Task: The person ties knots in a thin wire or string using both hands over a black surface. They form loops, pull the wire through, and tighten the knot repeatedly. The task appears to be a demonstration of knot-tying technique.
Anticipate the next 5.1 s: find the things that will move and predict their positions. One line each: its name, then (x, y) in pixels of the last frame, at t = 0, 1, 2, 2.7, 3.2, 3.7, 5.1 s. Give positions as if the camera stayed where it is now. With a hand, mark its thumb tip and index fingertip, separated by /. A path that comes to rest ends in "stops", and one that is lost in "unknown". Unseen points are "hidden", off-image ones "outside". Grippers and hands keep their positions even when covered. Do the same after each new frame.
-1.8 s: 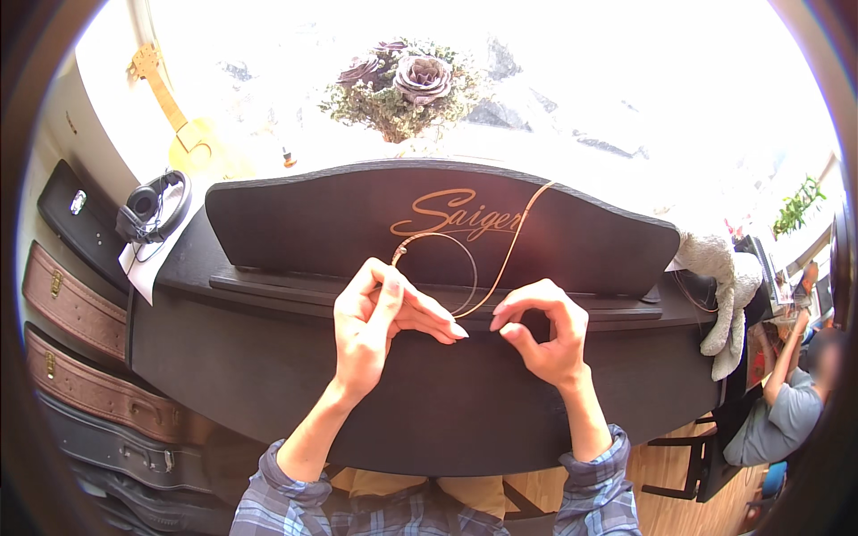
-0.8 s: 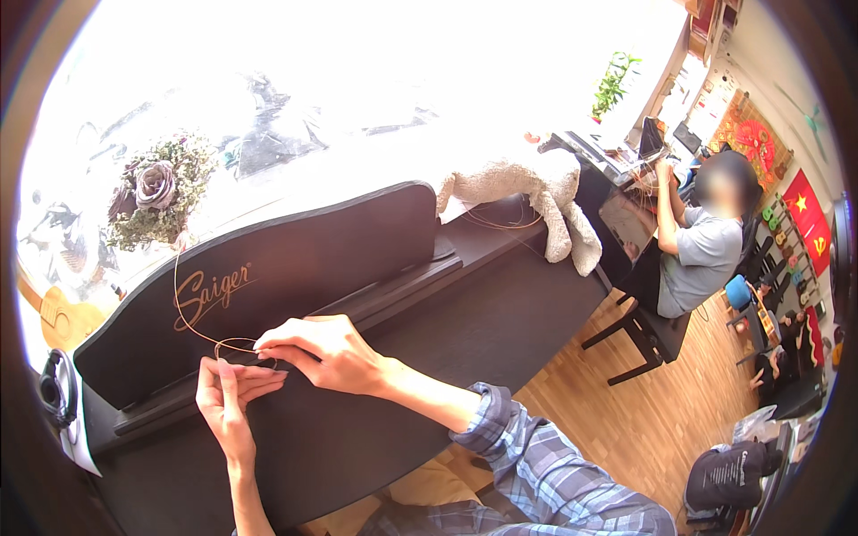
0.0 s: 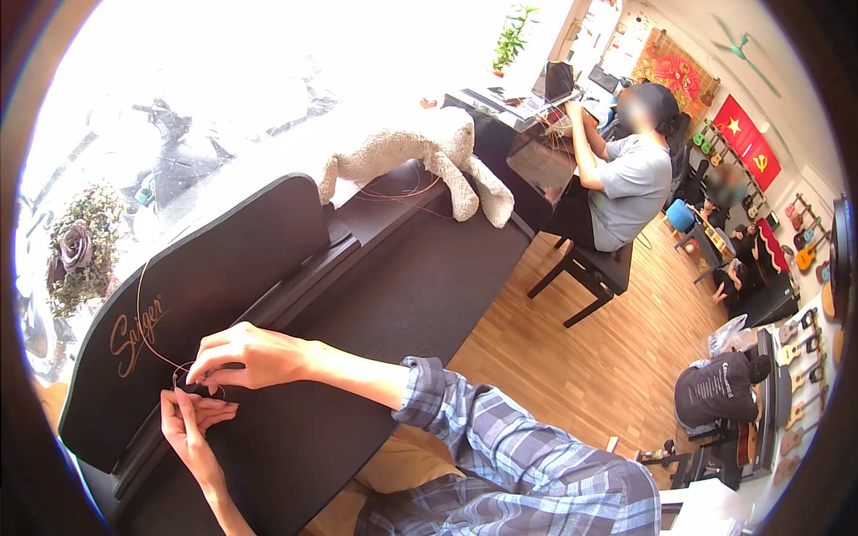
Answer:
thin bronze guitar string: (188, 370) (192, 364) (196, 362) (191, 376) (196, 382) (200, 381) (205, 353)
left hand: (174, 390)/(194, 401) (154, 396)/(170, 402) (164, 393)/(182, 407) (180, 391)/(200, 394) (194, 392)/(215, 391) (184, 390)/(200, 378) (171, 389)/(196, 394)
right hand: (214, 385)/(197, 382) (214, 396)/(221, 383) (207, 378)/(208, 360) (210, 376)/(193, 368) (216, 384)/(208, 381) (213, 392)/(203, 380) (232, 364)/(235, 352)

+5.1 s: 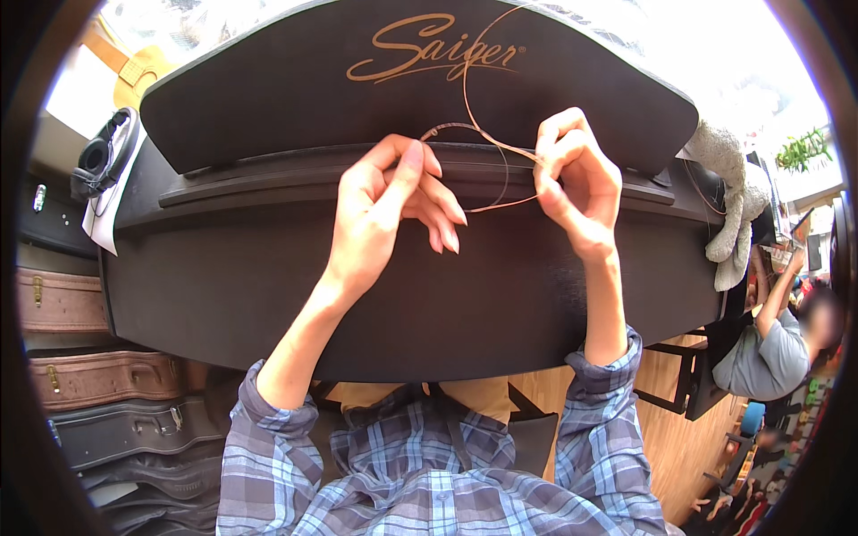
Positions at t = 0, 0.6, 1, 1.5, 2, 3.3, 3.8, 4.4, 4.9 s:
thin bronze guitar string: (507, 149) (456, 170) (482, 191) (501, 201) (507, 161) (500, 139) (482, 140) (475, 150) (474, 149)
left hand: (412, 143)/(431, 173) (356, 128)/(389, 146) (411, 150)/(436, 179) (406, 148)/(432, 173) (396, 141)/(416, 163) (431, 152)/(442, 181) (436, 156)/(451, 177) (439, 156)/(467, 148) (443, 158)/(462, 153)
right hand: (525, 187)/(543, 181) (673, 139)/(641, 144) (599, 121)/(620, 82) (552, 130)/(567, 110) (504, 183)/(525, 147) (508, 158)/(492, 129) (502, 173)/(480, 147) (507, 168)/(491, 145) (514, 177)/(478, 162)

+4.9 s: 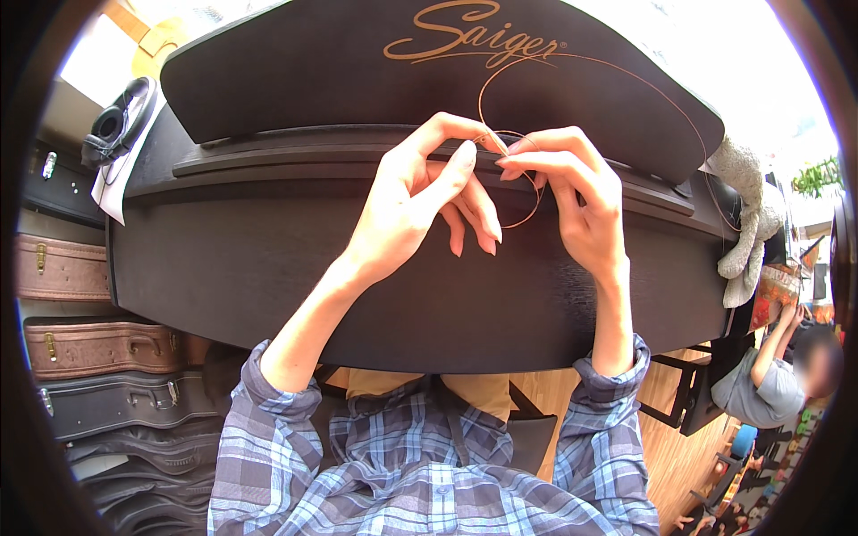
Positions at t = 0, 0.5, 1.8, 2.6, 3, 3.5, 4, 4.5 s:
thin bronze guitar string: (504, 139) (506, 144) (489, 146) (532, 155) (533, 143) (527, 137) (541, 140) (528, 152)
left hand: (474, 146)/(492, 143) (475, 148)/(490, 132) (421, 118)/(433, 133) (464, 142)/(475, 155) (470, 147)/(478, 158) (463, 142)/(470, 151) (465, 149)/(473, 156) (486, 171)/(488, 178)
right hand: (540, 172)/(508, 154) (519, 187)/(538, 177) (679, 148)/(654, 108) (550, 155)/(598, 112) (534, 159)/(548, 124) (518, 176)/(521, 134) (524, 175)/(542, 115) (525, 166)/(525, 133)

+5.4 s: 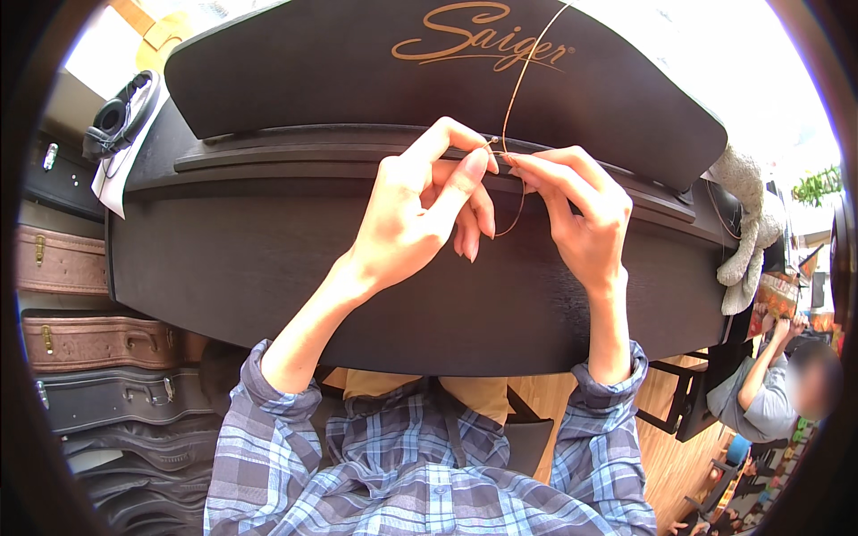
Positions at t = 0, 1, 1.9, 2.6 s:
thin bronze guitar string: (507, 153) (504, 153) (532, 166) (504, 162)
left hand: (484, 155)/(484, 167) (487, 159)/(489, 171) (496, 161)/(517, 162) (492, 167)/(512, 185)
right hand: (529, 174)/(516, 151) (530, 176)/(530, 151) (535, 182)/(535, 170) (531, 182)/(530, 167)

